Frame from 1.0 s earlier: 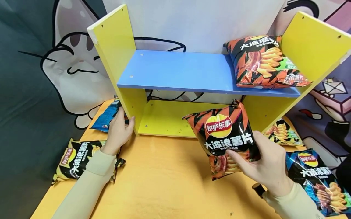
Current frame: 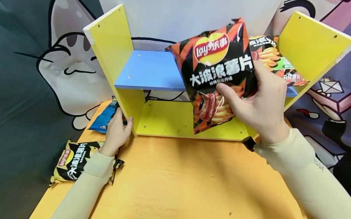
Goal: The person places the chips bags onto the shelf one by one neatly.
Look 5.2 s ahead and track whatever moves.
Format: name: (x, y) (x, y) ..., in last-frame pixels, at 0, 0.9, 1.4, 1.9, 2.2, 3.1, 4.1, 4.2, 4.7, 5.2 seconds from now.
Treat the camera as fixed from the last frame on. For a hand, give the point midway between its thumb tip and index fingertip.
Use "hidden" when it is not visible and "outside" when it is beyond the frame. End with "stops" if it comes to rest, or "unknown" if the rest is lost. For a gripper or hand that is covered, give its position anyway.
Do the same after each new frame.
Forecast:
red and black chips bag: (217, 76) (209, 44) (207, 50) (206, 56) stops
right hand: (227, 72) (218, 34) (217, 40) (220, 44) (222, 43) (224, 43) (242, 66) (244, 72) (259, 95) (270, 111)

